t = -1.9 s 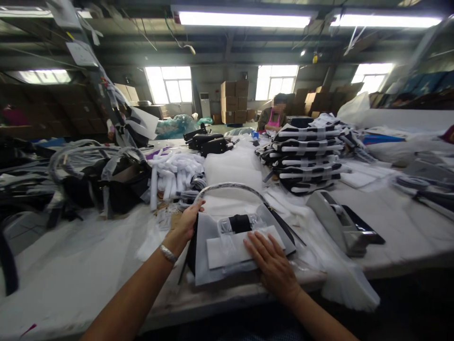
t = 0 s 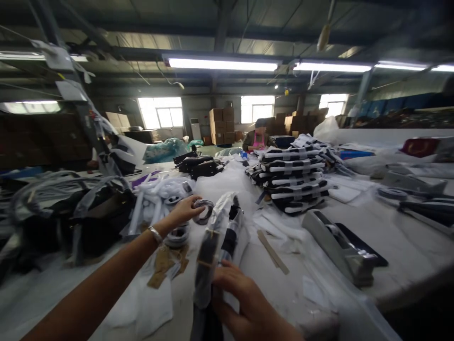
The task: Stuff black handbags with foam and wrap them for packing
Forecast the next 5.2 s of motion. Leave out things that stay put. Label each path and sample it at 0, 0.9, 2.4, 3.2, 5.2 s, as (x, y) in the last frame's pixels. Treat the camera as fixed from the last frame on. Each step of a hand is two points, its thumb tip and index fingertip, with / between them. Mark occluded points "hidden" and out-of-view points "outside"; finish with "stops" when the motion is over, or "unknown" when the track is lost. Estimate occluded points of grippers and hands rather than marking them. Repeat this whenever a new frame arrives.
black handbag wrapped in white foam: (223, 260) (225, 281) (229, 289) (220, 302) (210, 315)
coiled strap in plastic wrap: (203, 211) (212, 237) (213, 231) (205, 225) (217, 226)
brown cardboard strip: (270, 249) (270, 249) (274, 249) (227, 234) (215, 220)
left hand: (206, 212)/(204, 204) (214, 216)/(216, 224) (219, 217)/(218, 220) (220, 217)/(217, 210) (221, 223)/(195, 196)
right hand: (212, 303)/(198, 283) (201, 313)/(193, 296) (278, 251)/(277, 251) (236, 245)/(229, 244) (226, 215)/(225, 221)

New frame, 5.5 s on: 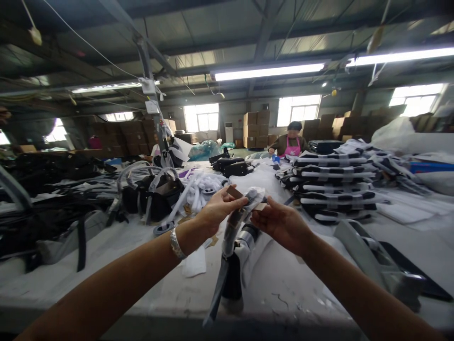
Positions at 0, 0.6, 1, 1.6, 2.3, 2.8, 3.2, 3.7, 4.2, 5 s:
black handbag wrapped in white foam: (240, 254) (241, 258) (239, 260) (244, 256) (251, 256) (254, 243) (251, 244) (251, 247) (246, 246) (237, 250)
coiled strap in plastic wrap: (250, 204) (254, 201) (252, 201) (255, 200) (261, 201) (257, 203) (252, 203) (251, 202) (257, 201) (260, 202)
piece of clear tape: hidden hidden hidden hidden hidden hidden hidden (419, 301) (294, 237) (254, 208)
right hand: (265, 197)/(259, 205) (251, 201)/(246, 201) (245, 201)/(243, 202) (247, 203)/(244, 199) (261, 204)/(253, 207) (358, 235)/(363, 239) (400, 247)/(399, 259) (418, 298)/(424, 304) (303, 240)/(298, 237) (253, 209)/(255, 220)

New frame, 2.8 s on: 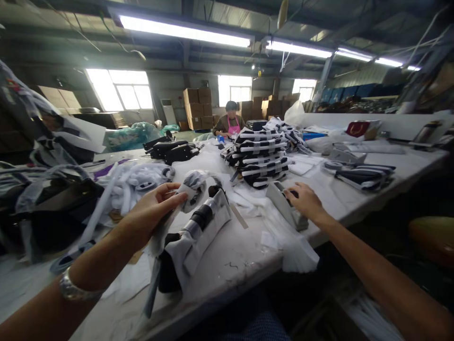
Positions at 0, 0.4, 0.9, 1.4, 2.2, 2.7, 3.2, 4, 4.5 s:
black handbag wrapped in white foam: (193, 237) (192, 237) (191, 240) (186, 242) (175, 252) (180, 249) (181, 248) (179, 253) (187, 235)
coiled strap in plastic wrap: (193, 189) (188, 190) (187, 190) (192, 188) (194, 189) (198, 190) (188, 194) (191, 191) (146, 249)
piece of clear tape: hidden hidden (309, 224) (232, 214) (189, 197) (193, 197) hidden hidden hidden
left hand: (190, 194)/(186, 187) (185, 194)/(180, 187) (184, 193)/(179, 186) (193, 197)/(187, 189) (188, 202)/(185, 191) (187, 196)/(186, 192) (180, 191)/(180, 190) (186, 193)/(184, 193) (144, 234)/(170, 229)
right hand: (279, 192)/(282, 194) (300, 193)/(300, 201) (308, 222)/(311, 224) (239, 215)/(236, 213) (187, 199)/(194, 209) (194, 197)/(202, 215) (209, 198)/(211, 181) (192, 187)/(197, 175) (216, 228)/(216, 220)

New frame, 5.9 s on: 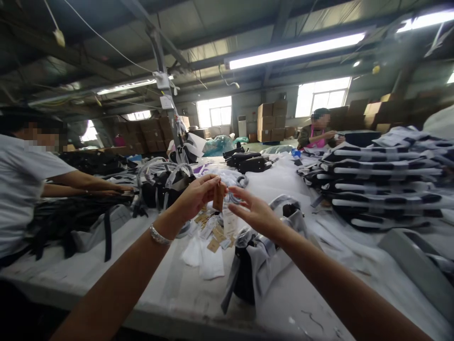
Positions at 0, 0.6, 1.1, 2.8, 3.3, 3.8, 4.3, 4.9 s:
black handbag wrapped in white foam: (264, 256) (264, 256) (264, 256) (254, 265) (255, 264) (255, 263) (255, 263) (245, 251)
coiled strap in plastic wrap: (243, 238) (243, 238) hidden (243, 236) (244, 234) (239, 237) (239, 237) (223, 223)
brown hang tag with string: (219, 197) (233, 222) (238, 239) (281, 260) (281, 257) (261, 237) (251, 228) (252, 223)
left hand: (220, 180)/(221, 184) (241, 198)/(251, 193) (247, 201)/(254, 184) unknown
right hand: (230, 206)/(226, 190) (255, 207)/(250, 190) (243, 220)/(239, 219) (248, 237)/(256, 250) (249, 234)/(254, 245) (263, 244)/(257, 231) (254, 218)/(253, 220) (257, 213)/(255, 214)

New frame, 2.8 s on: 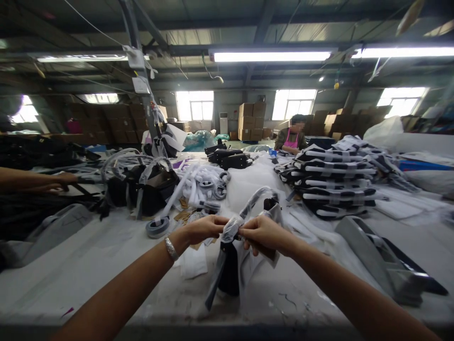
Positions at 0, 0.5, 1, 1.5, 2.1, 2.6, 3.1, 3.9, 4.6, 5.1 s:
black handbag wrapped in white foam: (240, 258) (241, 257) (241, 256) (241, 256) (229, 245) (256, 264) (260, 260) (252, 255) stops
coiled strap in plastic wrap: (230, 230) (230, 228) (227, 232) (227, 232) (207, 219) (225, 236) (227, 235) (204, 240) stops
brown hang tag with string: (265, 250) (265, 248) (247, 230) (238, 222) (238, 217) (246, 212) (239, 216) (220, 242) (205, 251) (203, 259)
right hand: (234, 231)/(241, 243) (235, 228)/(240, 239) (249, 237)/(242, 225) (242, 212)/(240, 214) (243, 207)/(241, 208) (249, 202)/(248, 203) (243, 207)/(242, 208) (222, 238)/(220, 241) (204, 245)/(204, 245) (200, 255)/(187, 233)

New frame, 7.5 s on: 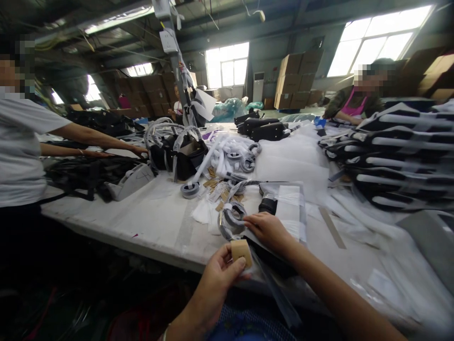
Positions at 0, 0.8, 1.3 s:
black handbag wrapped in white foam: (275, 225) (274, 229) (293, 220)
coiled strap in plastic wrap: (232, 221) (238, 204) (274, 163)
brown hang tag with string: (241, 254) (231, 249) hidden
left hand: (246, 259)/(246, 247) (241, 213)/(228, 200) (278, 177)/(258, 160)
right hand: (246, 220)/(241, 219) (303, 219)/(311, 213) (336, 216)/(308, 213)

